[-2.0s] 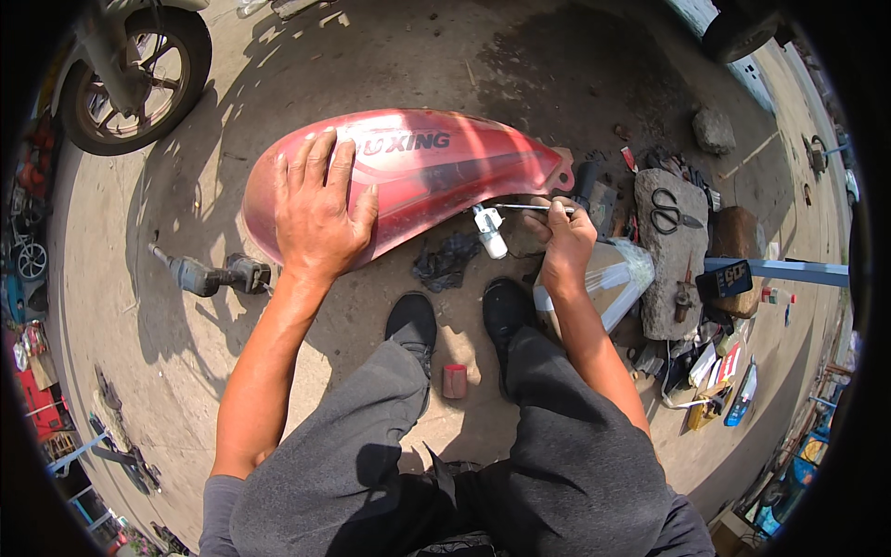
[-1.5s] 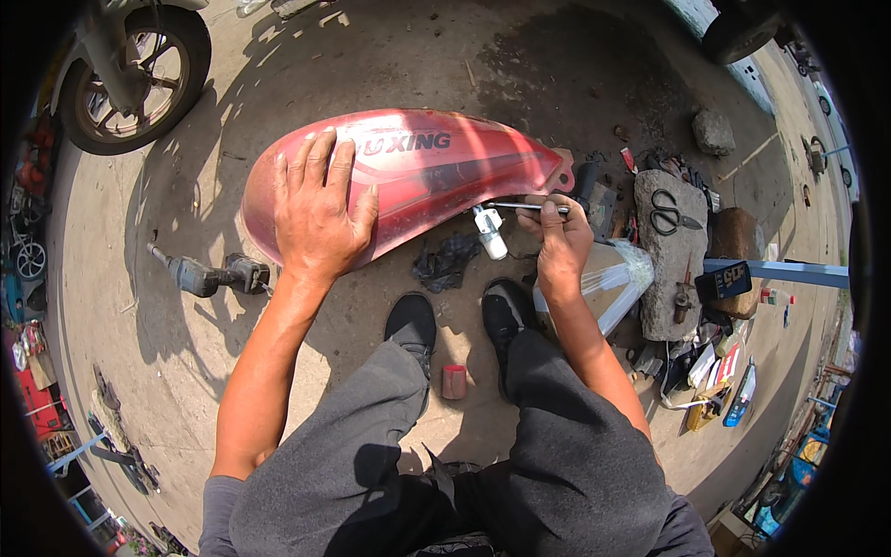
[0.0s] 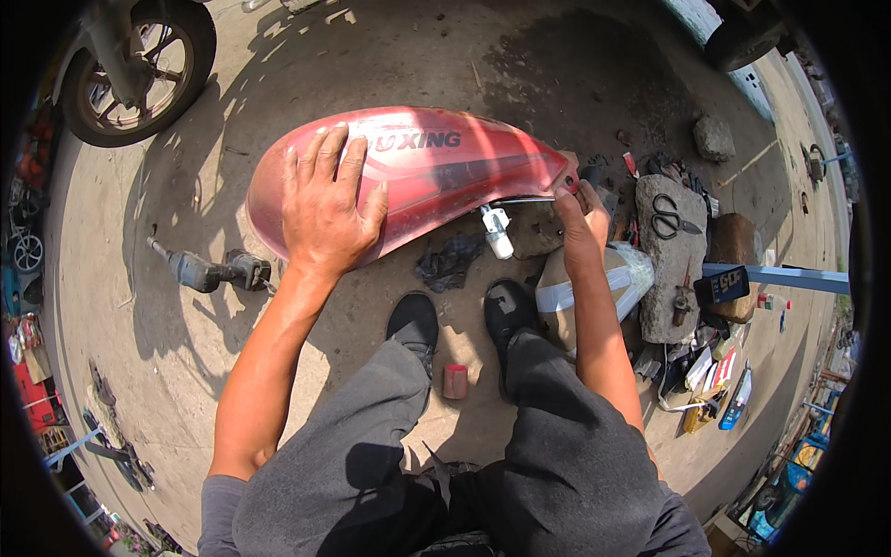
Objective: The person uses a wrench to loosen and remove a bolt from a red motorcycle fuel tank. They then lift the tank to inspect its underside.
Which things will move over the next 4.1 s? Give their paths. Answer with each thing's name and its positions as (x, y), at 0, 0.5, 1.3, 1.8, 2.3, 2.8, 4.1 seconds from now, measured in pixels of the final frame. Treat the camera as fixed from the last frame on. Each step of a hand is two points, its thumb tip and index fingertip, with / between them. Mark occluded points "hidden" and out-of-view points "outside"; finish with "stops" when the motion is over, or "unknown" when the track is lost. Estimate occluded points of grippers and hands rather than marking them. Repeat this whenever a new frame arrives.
right hand: (561, 192)/(576, 180) (562, 190)/(576, 179) (567, 186)/(582, 174) (565, 182)/(577, 173) (562, 178)/(579, 176) (559, 176)/(575, 167) (556, 187)/(545, 203)

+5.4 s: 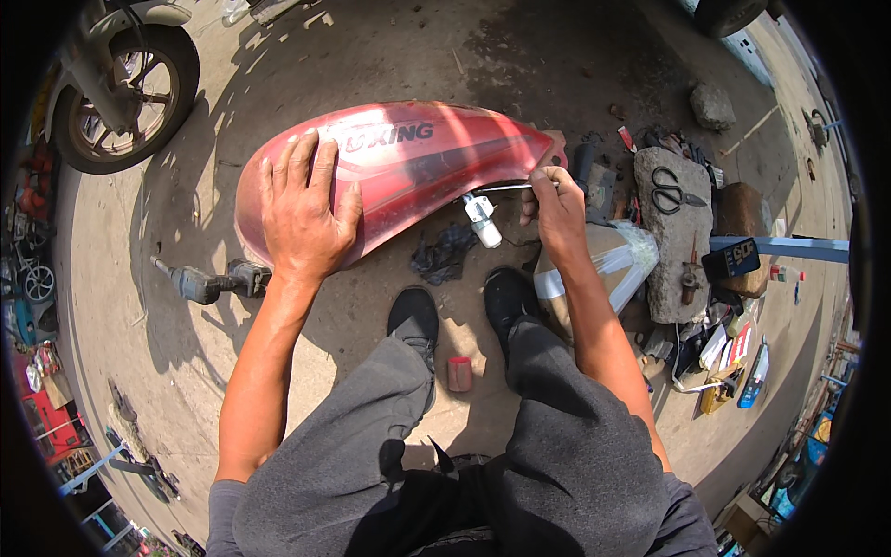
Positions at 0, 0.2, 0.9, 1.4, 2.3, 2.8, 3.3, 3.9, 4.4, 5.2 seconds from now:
silver wrench: (515, 187) (518, 187) (519, 181) (520, 183) (519, 181) (518, 182) (519, 182) (522, 186) (556, 194) (520, 187)
right hand: (536, 172)/(530, 183) (544, 171)/(559, 169) (541, 165)/(568, 154) (540, 162)/(564, 153) (547, 166)/(564, 153) (545, 167)/(562, 153) (544, 166)/(561, 153) (544, 176)/(541, 192) (558, 194)/(555, 190) (554, 186)/(542, 174)

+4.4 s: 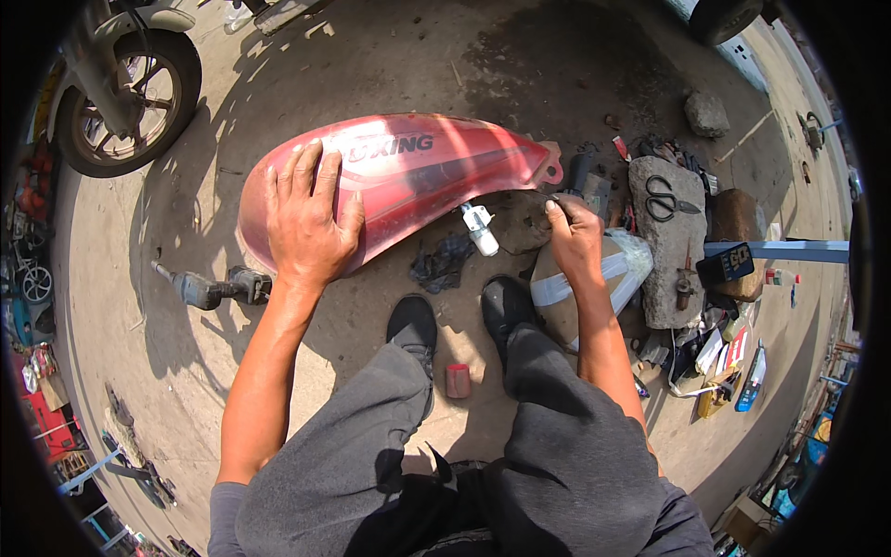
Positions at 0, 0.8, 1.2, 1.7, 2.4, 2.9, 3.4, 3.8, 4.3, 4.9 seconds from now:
silver wrench: (551, 203) (516, 196) stops
right hand: (554, 204)/(551, 199) (550, 195)/(538, 184) (541, 184)/(529, 182) (539, 180)/(538, 178) (542, 178)/(558, 168) (543, 173)/(545, 149) (540, 173)/(544, 165) (542, 173)/(546, 167) stops

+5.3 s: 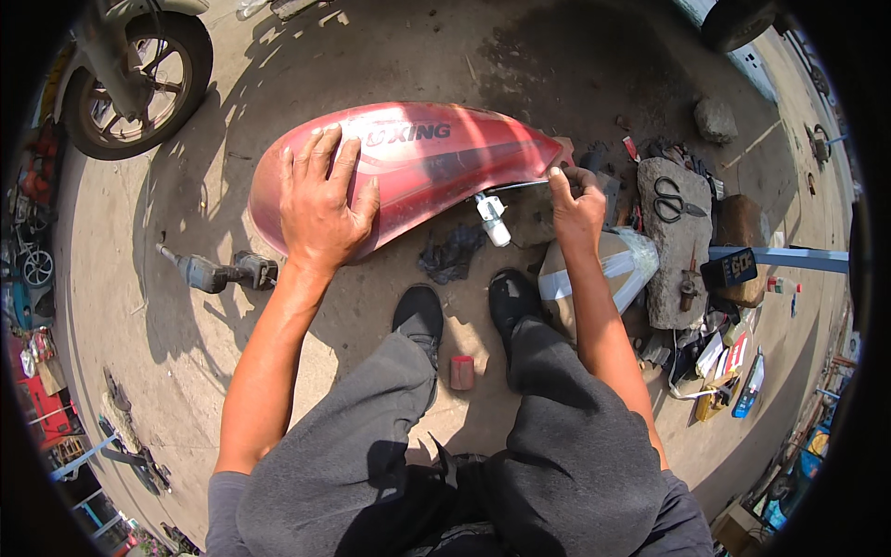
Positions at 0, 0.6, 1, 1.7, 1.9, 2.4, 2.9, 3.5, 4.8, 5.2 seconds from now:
silver wrench: (528, 182) (534, 185) (588, 214) (446, 247) (446, 234) stops
right hand: (556, 171)/(564, 172) (567, 180)/(559, 186) (594, 238)/(582, 230) (433, 258)/(429, 262) (433, 244)/(428, 249) (436, 227)/(431, 236) (432, 227)/(422, 232) (440, 203)/(429, 229) (438, 228)/(437, 240) (436, 225)/(426, 236)

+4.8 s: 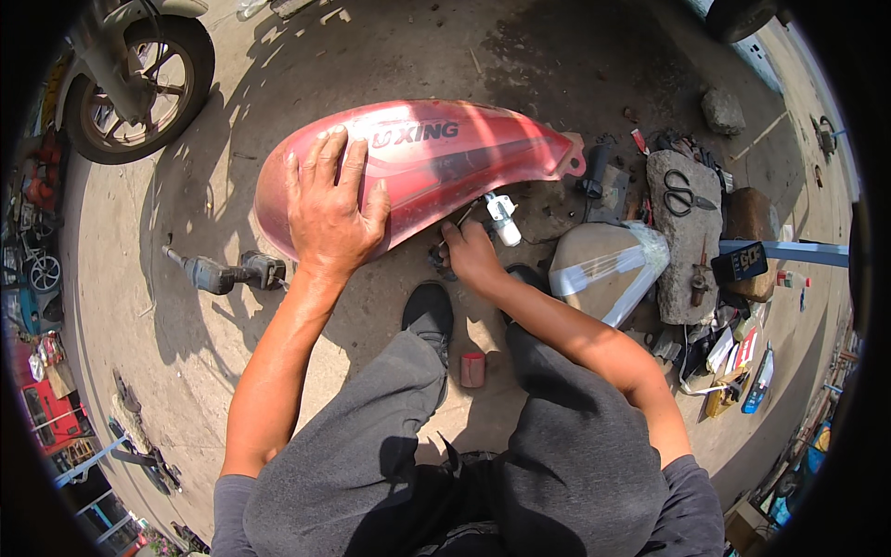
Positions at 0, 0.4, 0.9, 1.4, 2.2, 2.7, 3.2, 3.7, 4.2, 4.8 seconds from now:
left hand: (374, 187)/(362, 138) (376, 190)/(362, 143) (379, 190)/(362, 145) (382, 191)/(362, 146) (381, 190)/(363, 144) (375, 178)/(361, 142) (383, 148)/(332, 113) stops
right hand: (446, 224)/(446, 238) (445, 222)/(434, 234) (449, 204)/(437, 234) (445, 202)/(435, 232) (447, 202)/(445, 230) (444, 204)/(444, 231) (443, 206)/(426, 233) (445, 215)/(427, 239) (445, 214)/(431, 246) (439, 235)/(428, 240)

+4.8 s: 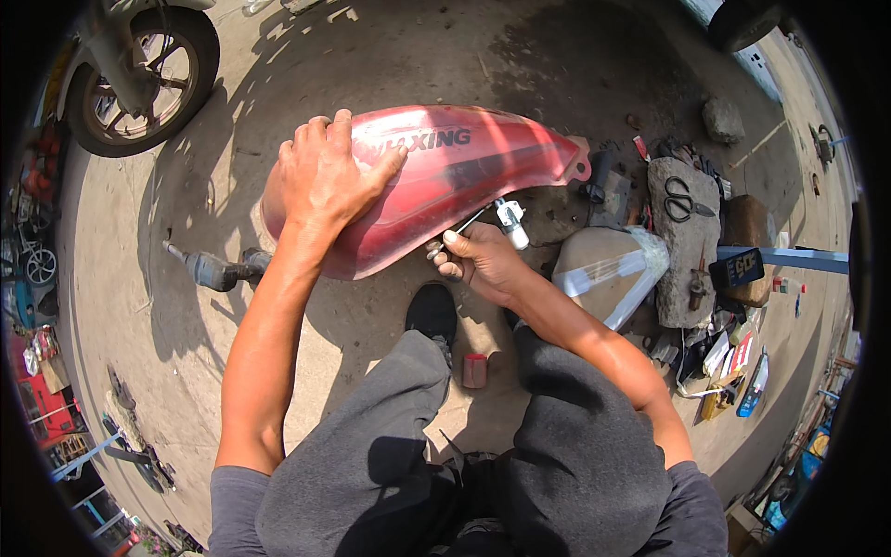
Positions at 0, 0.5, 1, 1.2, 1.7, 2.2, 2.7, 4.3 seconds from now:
silver wrench: (459, 230) (463, 232) (460, 232) (460, 232) (459, 229) (462, 233) (458, 236) (563, 198)
right hand: (446, 235)/(434, 240) (450, 241)/(449, 238) (453, 223)/(448, 235) (458, 223)/(462, 232) (450, 231)/(445, 232) (458, 214)/(445, 225) (457, 210)/(443, 219) (573, 211)/(572, 206)

